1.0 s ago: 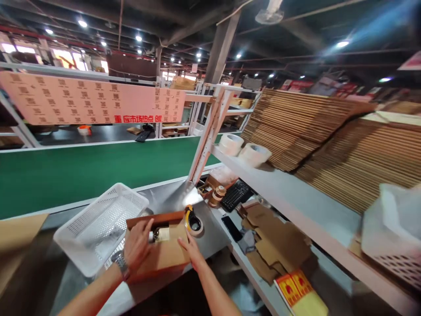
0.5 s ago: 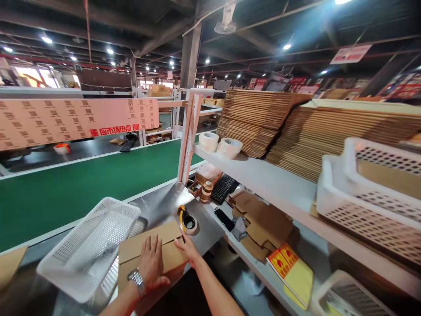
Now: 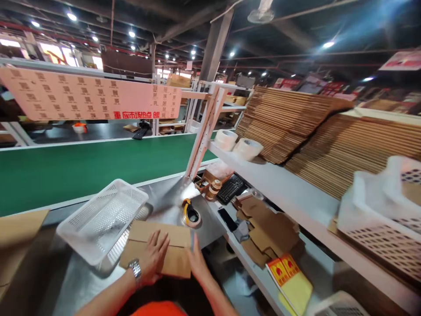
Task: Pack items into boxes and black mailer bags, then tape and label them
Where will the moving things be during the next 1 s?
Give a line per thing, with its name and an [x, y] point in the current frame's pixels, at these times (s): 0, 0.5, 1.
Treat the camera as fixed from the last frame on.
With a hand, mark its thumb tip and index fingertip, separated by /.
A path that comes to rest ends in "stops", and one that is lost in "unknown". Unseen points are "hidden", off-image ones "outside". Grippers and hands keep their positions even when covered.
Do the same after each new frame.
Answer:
small brown cardboard box: [158, 249] [159, 253] [160, 259]
left hand: [157, 282]/[171, 241] [166, 286]/[167, 242] [174, 276]/[168, 243]
right hand: [184, 238]/[192, 226] [166, 231]/[168, 232] [129, 220]/[129, 218]

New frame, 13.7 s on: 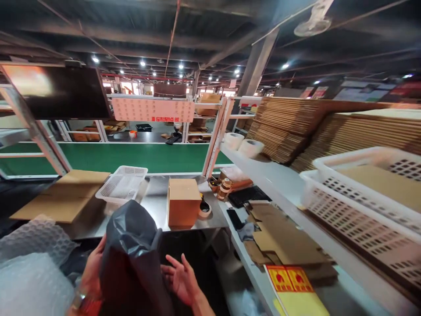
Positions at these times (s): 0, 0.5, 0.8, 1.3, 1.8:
black plastic mailer bag: hidden hidden [171, 253] [145, 228] [152, 210]

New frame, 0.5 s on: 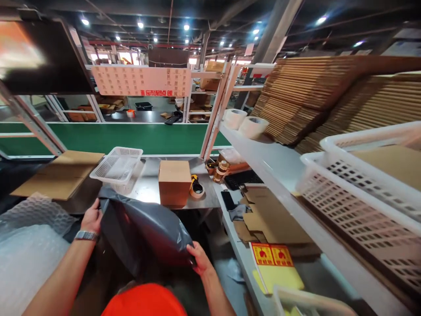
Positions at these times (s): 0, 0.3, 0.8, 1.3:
black plastic mailer bag: hidden [156, 230] [132, 206] [141, 190]

